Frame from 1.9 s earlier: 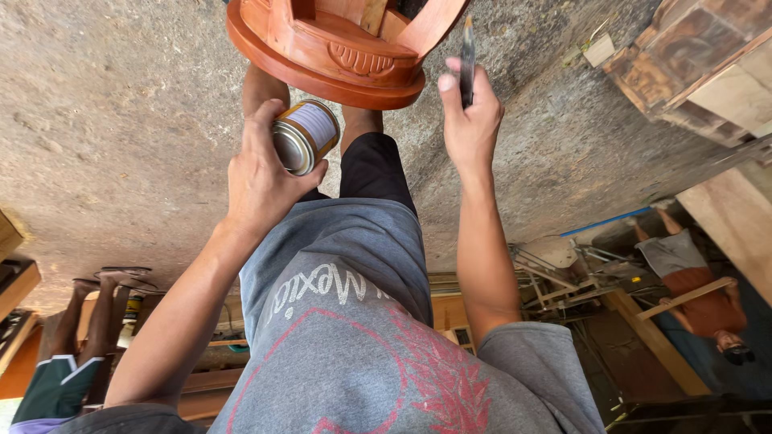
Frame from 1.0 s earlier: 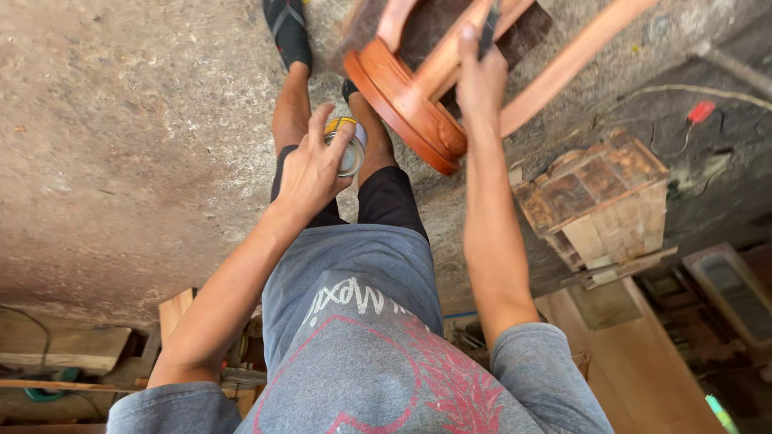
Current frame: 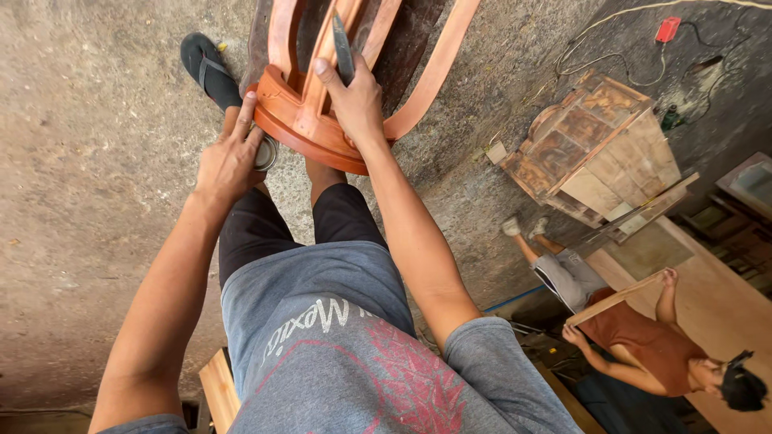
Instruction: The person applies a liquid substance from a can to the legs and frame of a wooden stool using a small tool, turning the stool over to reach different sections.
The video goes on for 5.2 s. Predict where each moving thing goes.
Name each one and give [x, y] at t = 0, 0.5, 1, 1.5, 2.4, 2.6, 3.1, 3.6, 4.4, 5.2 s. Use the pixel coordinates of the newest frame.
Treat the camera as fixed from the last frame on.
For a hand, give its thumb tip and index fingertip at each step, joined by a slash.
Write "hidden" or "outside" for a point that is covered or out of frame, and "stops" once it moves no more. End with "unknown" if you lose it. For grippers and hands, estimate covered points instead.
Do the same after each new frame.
reddish wooden stool: [338, 75] [344, 90] [371, 91] [347, 84] [283, 24] [242, 19] [127, 112] stops
small tin can with yellow and white label: [259, 151] [258, 158] [259, 154] [249, 131] [218, 156] [198, 169] [149, 171] [138, 173] [131, 174] [107, 171]
round metal can lid: [262, 153] [260, 160] [261, 160] [250, 134] [213, 171] [197, 181] [158, 185] [151, 183] [141, 182] [93, 206]
small dark-handled knife: [343, 51] [372, 78] [414, 126] [377, 68] outside outside [188, 66] [184, 59] [191, 84] [146, 140]
left hand: [255, 177]/[264, 120] [248, 161]/[270, 130] [243, 154]/[275, 142] [233, 128]/[262, 102] [242, 180]/[186, 136] [234, 192]/[165, 157] [191, 177]/[126, 185] [180, 170]/[115, 191] [171, 171]/[106, 187] [104, 198]/[75, 189]
right hand: [316, 64]/[334, 61] [342, 87]/[351, 85] [394, 122]/[392, 132] [344, 77]/[350, 78] outside outside [198, 53]/[169, 49] [172, 58]/[185, 65] [172, 60]/[185, 66] [130, 167]/[140, 128]

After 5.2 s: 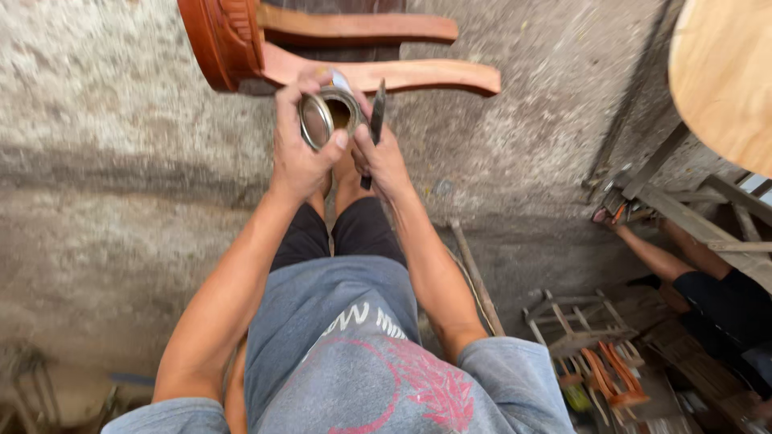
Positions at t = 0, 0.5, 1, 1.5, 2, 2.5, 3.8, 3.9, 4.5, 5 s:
small tin can with yellow and white label: [338, 106] [380, 120] [298, 209] [261, 202] [276, 246] [305, 231] [320, 179] [316, 178] [318, 151] [308, 139]
round metal can lid: [315, 122] [261, 188] [246, 228] [215, 220] [244, 267] [273, 252] [303, 212] [300, 209] [308, 177] [297, 167]
small dark-handled knife: [376, 123] [433, 146] [381, 195] [395, 232] [306, 267] [373, 284] [343, 184] [366, 175] [349, 151] [348, 137]
left hand: [350, 140]/[317, 92] [314, 225]/[287, 148] [335, 252]/[260, 178] [298, 229]/[207, 174] [314, 253]/[235, 249] [335, 248]/[269, 230] [351, 196]/[283, 178] [348, 195]/[281, 174] [340, 174]/[287, 143] [336, 158]/[276, 130]
right hand: [357, 128]/[357, 95] [434, 143]/[396, 128] [352, 226]/[347, 180] [417, 257]/[407, 233] [353, 286]/[337, 258] [408, 302]/[400, 280] [372, 189]/[353, 169] [397, 179]/[381, 159] [377, 157]/[363, 140] [373, 142]/[359, 124]

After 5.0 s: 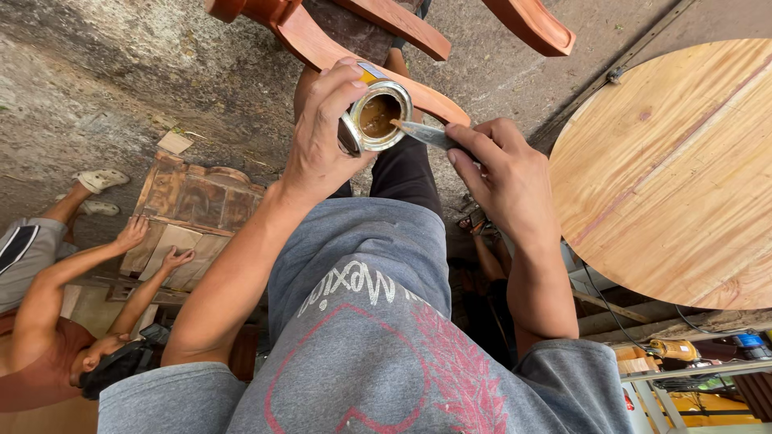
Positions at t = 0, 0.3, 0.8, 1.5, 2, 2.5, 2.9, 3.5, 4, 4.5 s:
small tin can with yellow and white label: [379, 111] [352, 106] [340, 115] [347, 114] [345, 114] [344, 113] [347, 110] stops
round metal can lid: [349, 135] [328, 133] [330, 149] hidden hidden hidden hidden hidden hidden hidden
small dark-handled knife: [432, 136] [489, 120] [437, 39] [384, 32] [381, 32] [379, 32] [379, 34] [388, 29] stops
left hand: [387, 141]/[361, 87] [365, 136]/[334, 82] [343, 154]/[340, 90] [371, 153]/[381, 116] [367, 134]/[382, 110] [370, 131]/[381, 107] stops
right hand: [455, 156]/[455, 132] [492, 127]/[500, 115] [442, 46]/[431, 26] [399, 45]/[391, 26] [394, 48]/[386, 28] [395, 48]/[384, 27] [392, 49]/[382, 27] [398, 46]/[387, 24] [396, 42]/[383, 21] [397, 43]/[381, 21]

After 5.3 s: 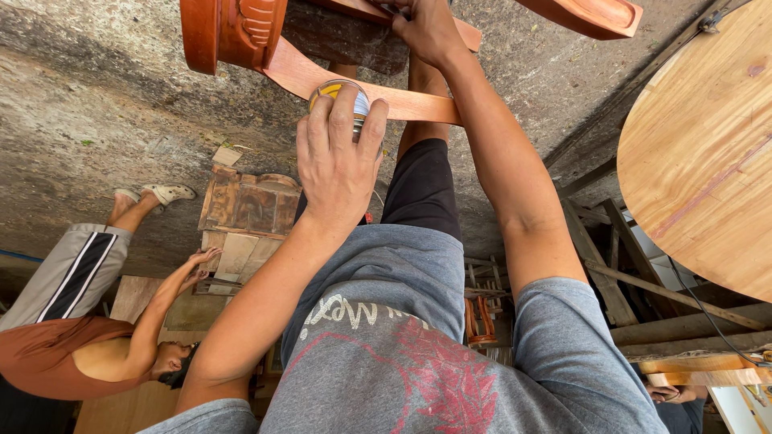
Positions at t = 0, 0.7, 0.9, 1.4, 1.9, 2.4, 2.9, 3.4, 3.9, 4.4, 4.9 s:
small tin can with yellow and white label: [340, 108] [342, 108] [343, 107] [347, 108] [350, 104] [351, 98] [351, 96] [349, 94] [346, 92] [377, 118] [450, 202]
small dark-handled knife: [396, 10] [387, 3] [409, 1] [430, 21] [408, 15] [414, 3] [419, 10] [417, 8] outside [451, 91] [472, 198]
left hand: [373, 133]/[378, 100] [372, 130]/[379, 99] [374, 135]/[379, 98] [375, 129]/[383, 100] [375, 122]/[385, 98] [370, 118]/[387, 94] [372, 117]/[387, 93] [370, 116]/[385, 90] [376, 126]/[382, 89] [392, 161]/[402, 117] [449, 308]/[492, 300]
right hand: [401, 22]/[392, 3] [400, 21]/[376, 1] [415, 8]/outside [446, 30]/[433, 15] [427, 28]/[412, 15] [434, 14]/outside [434, 17]/outside [431, 18]/[417, 1] [444, 3]/outside [413, 142]/[420, 83] [451, 203]/[458, 154]

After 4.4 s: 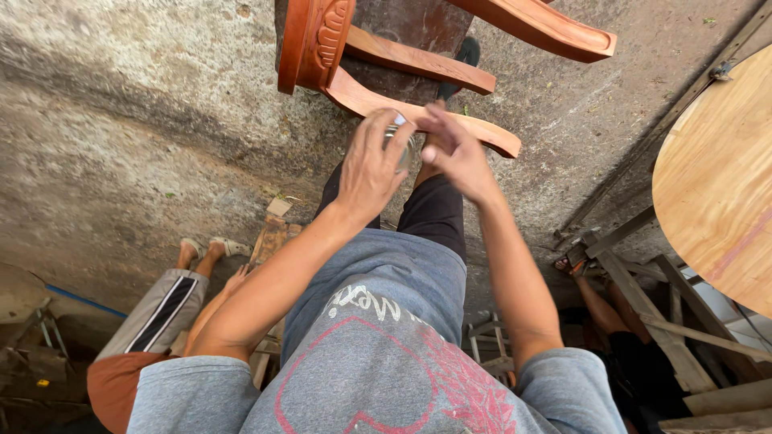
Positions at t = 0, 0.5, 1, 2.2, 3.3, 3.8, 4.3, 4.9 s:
reddish wooden stool: [398, 48] [398, 48] [398, 48] hidden outside [364, 32] [365, 21] [365, 21]
small tin can with yellow and white label: [394, 129] [452, 191] [447, 188] [430, 209] [437, 212] [429, 214] [435, 205] [426, 188]
round metal can lid: hidden [450, 210] [448, 198] [429, 217] [436, 222] [427, 225] [432, 216] [420, 199]
small dark-handled knife: [460, 117] [478, 200] [471, 209] [457, 221] [462, 229] [456, 232] [462, 229] [491, 184]
left hand: [408, 166]/[412, 124] [446, 267]/[478, 252] outside unknown
right hand: [425, 150]/[431, 107] [457, 200]/[466, 165] [461, 208]/[467, 172] [444, 222]/[446, 198] [444, 225]/[454, 201] [437, 229]/[449, 199] [440, 222]/[459, 191] [421, 207]/[447, 168]

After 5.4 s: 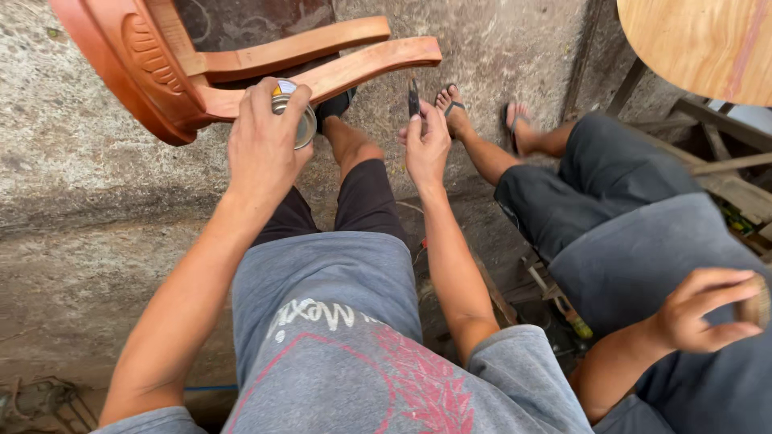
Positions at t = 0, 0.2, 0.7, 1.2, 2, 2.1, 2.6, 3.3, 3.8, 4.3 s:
small tin can with yellow and white label: [289, 112] [296, 111] [299, 116] [299, 116] [294, 116] [293, 115] [285, 114] [277, 110] [264, 108] [269, 117]
round metal can lid: [298, 125] [305, 128] [304, 139] [304, 140] [303, 140] [304, 139] [297, 140] hidden hidden hidden
small dark-handled knife: [414, 102] [390, 97] [404, 107] [404, 71] [401, 71] [398, 69] [406, 72] [376, 95] [417, 63] [400, 45]
left hand: [303, 141]/[306, 87] [312, 147]/[313, 94] [310, 145]/[315, 107] [308, 144]/[314, 108] [308, 145]/[314, 109] [304, 146]/[314, 108] [305, 154]/[309, 107] [301, 151]/[305, 106] [295, 134]/[291, 104] [296, 131]/[295, 115]
right hand: [415, 116]/[415, 100] [399, 109]/[397, 91] [403, 107]/[407, 92] [404, 96]/[410, 74] [406, 100]/[408, 75] [405, 99]/[407, 75] [412, 87]/[416, 66] [377, 103]/[380, 83] [423, 79]/[423, 58] [415, 53]/[408, 37]

